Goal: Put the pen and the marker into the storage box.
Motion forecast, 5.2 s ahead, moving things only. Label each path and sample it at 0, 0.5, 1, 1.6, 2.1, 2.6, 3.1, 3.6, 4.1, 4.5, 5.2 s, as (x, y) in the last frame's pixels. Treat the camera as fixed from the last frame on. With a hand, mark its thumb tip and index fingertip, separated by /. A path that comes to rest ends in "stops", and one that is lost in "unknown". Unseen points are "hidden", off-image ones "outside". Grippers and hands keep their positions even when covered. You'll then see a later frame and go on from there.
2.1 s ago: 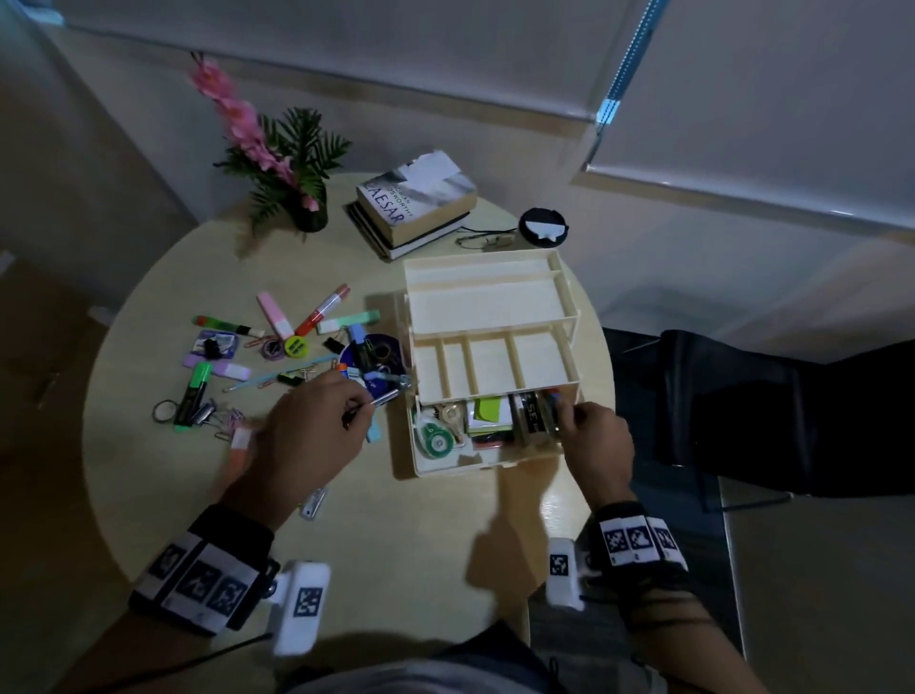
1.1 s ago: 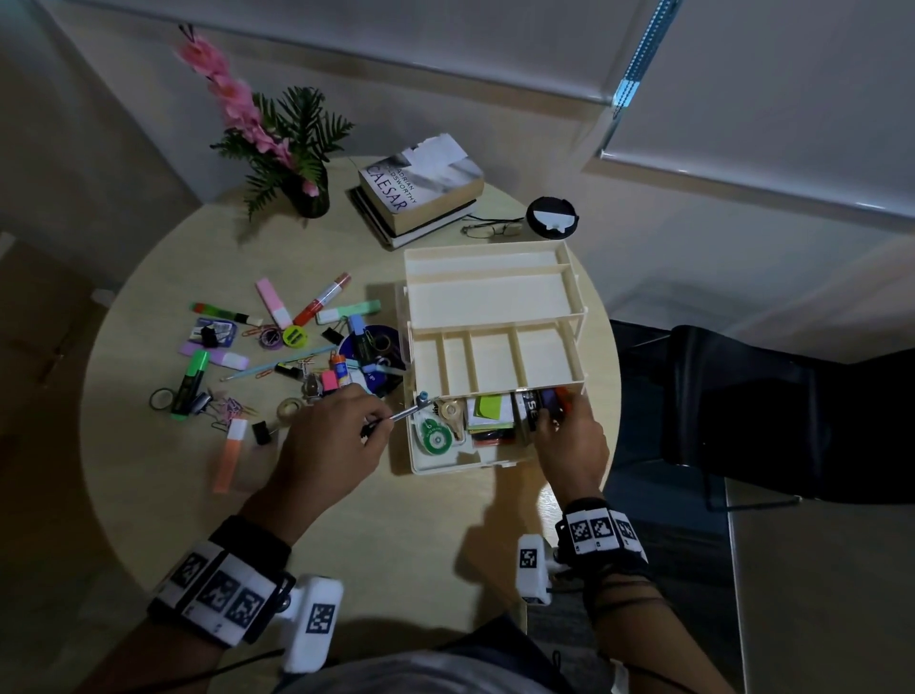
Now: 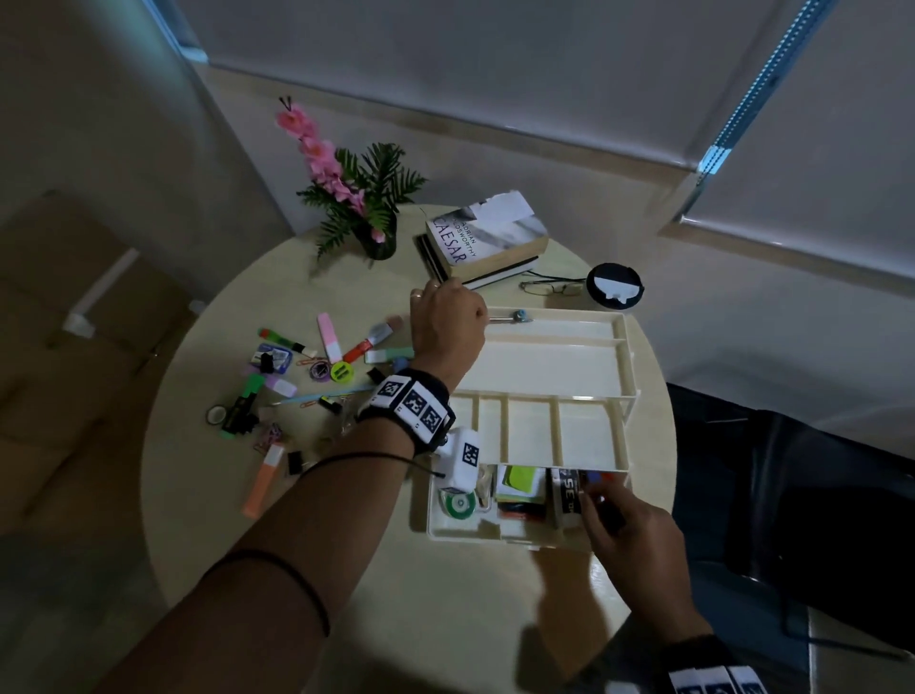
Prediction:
red-capped marker: (367, 342) (367, 342) (367, 342) (379, 352) (363, 354) (382, 397) (468, 382) (617, 338) (586, 320) (570, 323) (548, 322)
thin light blue pen: (317, 396) (317, 396) (317, 396) (317, 396) (329, 393) (334, 391) (370, 328) (534, 328) (527, 328) (522, 328) hidden
left hand: (478, 315)/(483, 319) (366, 363)/(369, 362) (216, 446)/(222, 437) (223, 437)/(233, 426) (280, 403)/(290, 399) (288, 392)/(300, 385) (321, 343)/(320, 341) (493, 322)/(496, 324) (499, 316)/(497, 322) (496, 318)/(490, 327) (339, 353)/(342, 347)
right hand: (585, 506)/(585, 498) (474, 485)/(470, 479) (369, 368)/(344, 352) (392, 357)/(381, 342) (362, 364)/(368, 357) (379, 415)/(377, 397) (468, 404)/(463, 382) (629, 354)/(622, 329) (604, 326)/(594, 311) (587, 324)/(581, 316) (543, 321)/(538, 317)

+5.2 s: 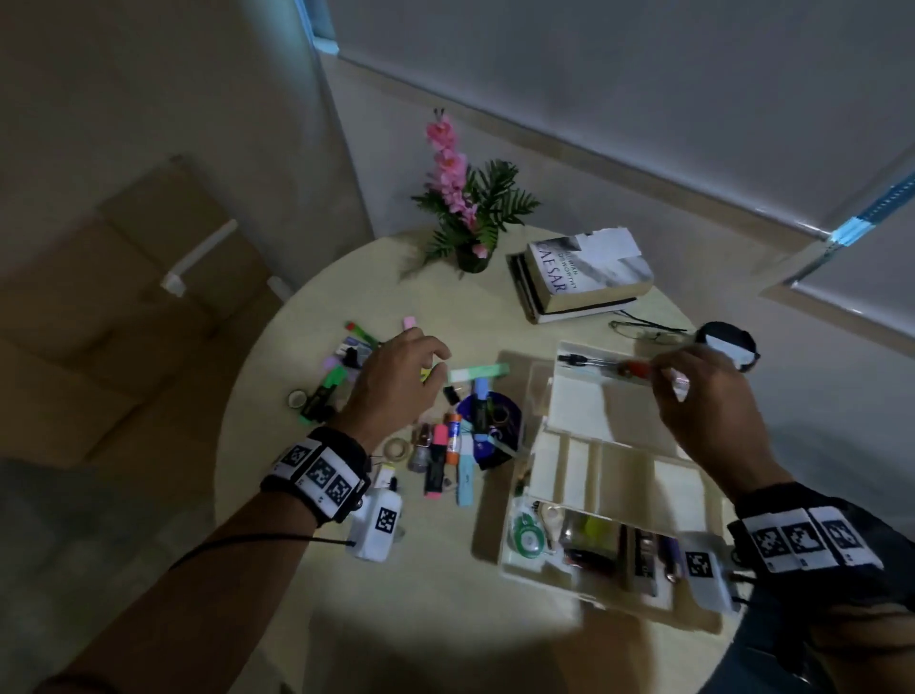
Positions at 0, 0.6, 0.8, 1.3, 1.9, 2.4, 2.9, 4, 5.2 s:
green pen with orange and black bands: (363, 335) (363, 335) (363, 335) (370, 338) (320, 409) (324, 455) (303, 465) (543, 359) (596, 370)
pale blue and white pen: (493, 442) (493, 442) (493, 442) (493, 442) (493, 442) hidden hidden (713, 387) (663, 382)
left hand: (442, 369)/(446, 363) (285, 417)/(292, 410) (278, 432)/(282, 425) (264, 453)/(270, 447) (301, 416)/(318, 382) (322, 463)/(325, 456) (292, 468)/(284, 476) (530, 363)/(540, 354) (439, 397)/(460, 389)
right hand: (660, 375)/(655, 370) (405, 377)/(407, 374) (386, 369)/(382, 362) (390, 359)/(397, 355) (339, 415)/(338, 415) (491, 472)/(490, 446) (480, 439)/(491, 430) (763, 410)/(755, 402) (692, 413)/(686, 398)

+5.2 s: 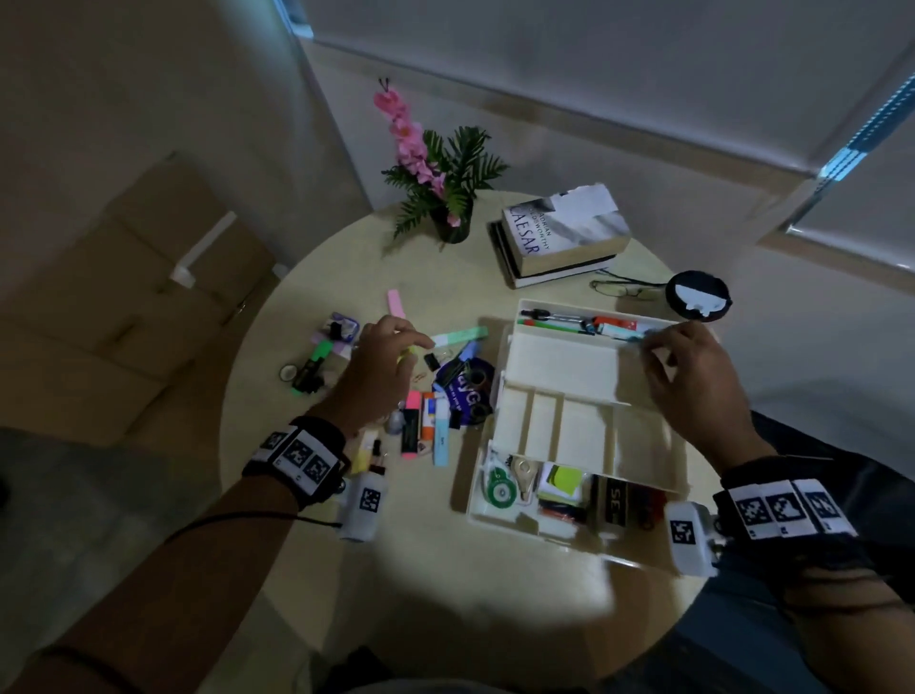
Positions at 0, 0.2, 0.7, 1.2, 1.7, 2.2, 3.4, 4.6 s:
pastel orange highlighter: hidden hidden (318, 434) (319, 433) (321, 434) (345, 421) (560, 355) (565, 353)
pastel blue highlighter: (440, 432) (440, 432) (434, 409) (443, 415) (441, 426) (444, 423) (683, 383) (639, 362)
left hand: (405, 360)/(426, 351) (354, 396)/(368, 391) (309, 466)/(318, 453) (316, 457)/(305, 448) (290, 466)/(288, 467) (324, 426)/(330, 437) (540, 348)/(543, 348) (525, 355)/(550, 348)
right hand: (650, 361)/(645, 347) (560, 386)/(555, 378) (408, 456)/(424, 429) (421, 447)/(439, 433) (432, 448)/(448, 439) (445, 443)/(446, 430) (686, 411)/(678, 394) (655, 382)/(653, 363)

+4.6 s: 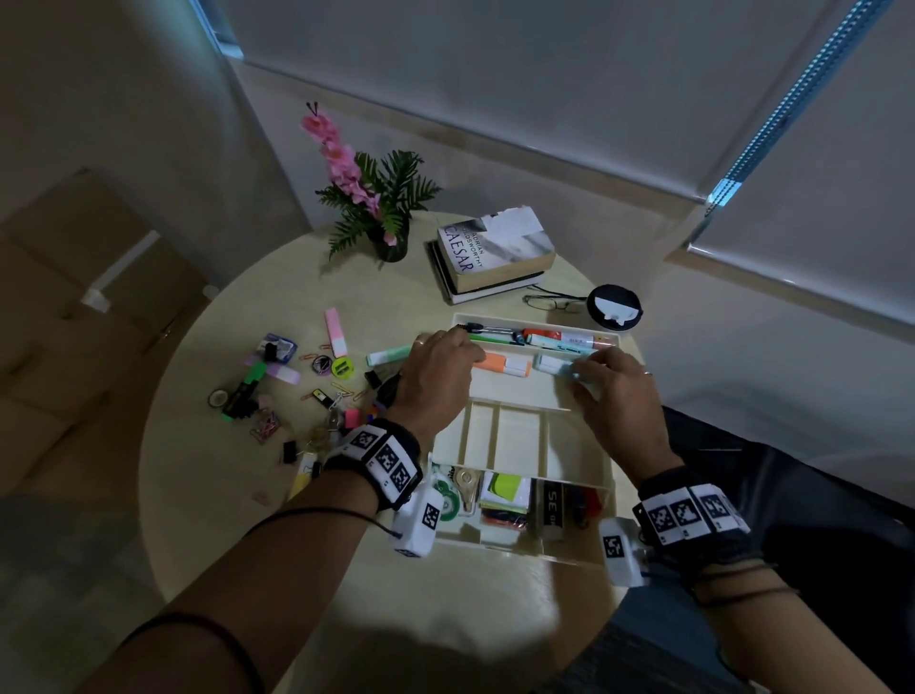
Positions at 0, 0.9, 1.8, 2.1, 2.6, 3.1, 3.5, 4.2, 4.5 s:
black highlighter with pink cap: (352, 421) (352, 421) (345, 434) (350, 440) (453, 469) (583, 450) (556, 440) stops
black highlighter with green cap: (244, 389) (244, 389) (246, 383) (255, 382) (281, 375) (398, 433) (453, 451) (586, 450) (578, 445)
left hand: (461, 367)/(484, 359) (229, 503)/(242, 496) (228, 397)/(226, 397) (252, 397)/(238, 391) (279, 394)/(265, 377) (391, 441)/(395, 430) (443, 471)/(451, 454) (569, 495)/(582, 467) (520, 490)/(536, 477)
right hand: (579, 386)/(577, 370) (359, 454)/(355, 457) (325, 449)/(347, 439) (327, 462)/(354, 446) (448, 472)/(449, 459) (584, 460)/(578, 449) (560, 445)/(556, 460) (593, 451)/(598, 450) (585, 453)/(582, 450)

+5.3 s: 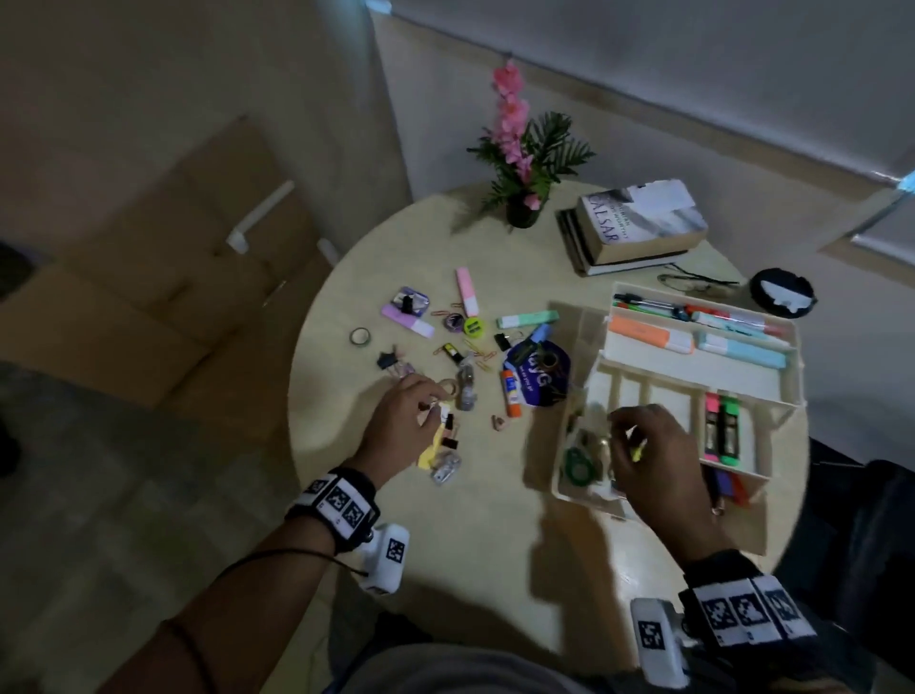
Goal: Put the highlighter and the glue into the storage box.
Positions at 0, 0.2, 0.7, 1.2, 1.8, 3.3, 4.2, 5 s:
pastel purple highlighter: (407, 321) (407, 321) (407, 321) (409, 326) (423, 331) (668, 353) stops
pastel yellow highlighter: (432, 444) (432, 444) (431, 438) (433, 440) (435, 440) (723, 362) (736, 363) (736, 363)
pastel mint green highlighter: (528, 319) (528, 319) (528, 319) (528, 319) (528, 319) (528, 319) (528, 319) (507, 318)
left hand: (437, 410)/(447, 405) (389, 401)/(400, 393) (381, 344)/(392, 323) (400, 335)/(420, 325) (419, 338)/(421, 326) (659, 359)/(675, 353) (555, 343)/(560, 337) (393, 353)/(399, 353)
right hand: (620, 439)/(614, 426) (514, 432)/(512, 439) (433, 417)/(446, 430) (420, 410)/(433, 425) (429, 428)/(454, 393) (736, 380)/(733, 362) (600, 337)/(593, 327) (510, 333)/(501, 317)

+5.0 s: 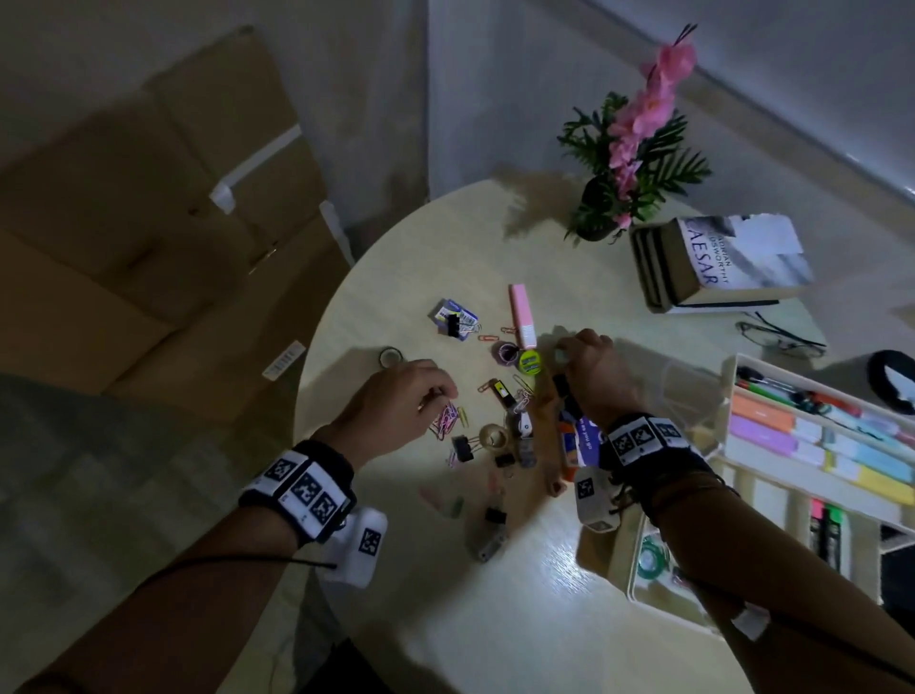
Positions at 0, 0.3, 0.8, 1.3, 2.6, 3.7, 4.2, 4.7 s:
pastel mint green highlighter: (568, 353) (568, 342) (591, 450) (626, 474) (846, 493) (870, 503) stops
pastel pink highlighter: (523, 315) (523, 315) (536, 334) (574, 337) (792, 473) (769, 462) stops
left hand: (445, 400)/(453, 400) (485, 332)/(513, 328) (523, 342)/(545, 338) (569, 334)/(578, 329) (804, 472)/(804, 461) (495, 486)/(510, 476) (419, 491)/(433, 485) (480, 435)/(515, 423)
right hand: (572, 374)/(562, 352) (574, 357)/(571, 329) (595, 469)/(595, 441) (621, 485)/(620, 460) (865, 502)/(854, 492) (626, 485)/(609, 448) (570, 419)/(572, 421) (568, 408)/(583, 433)

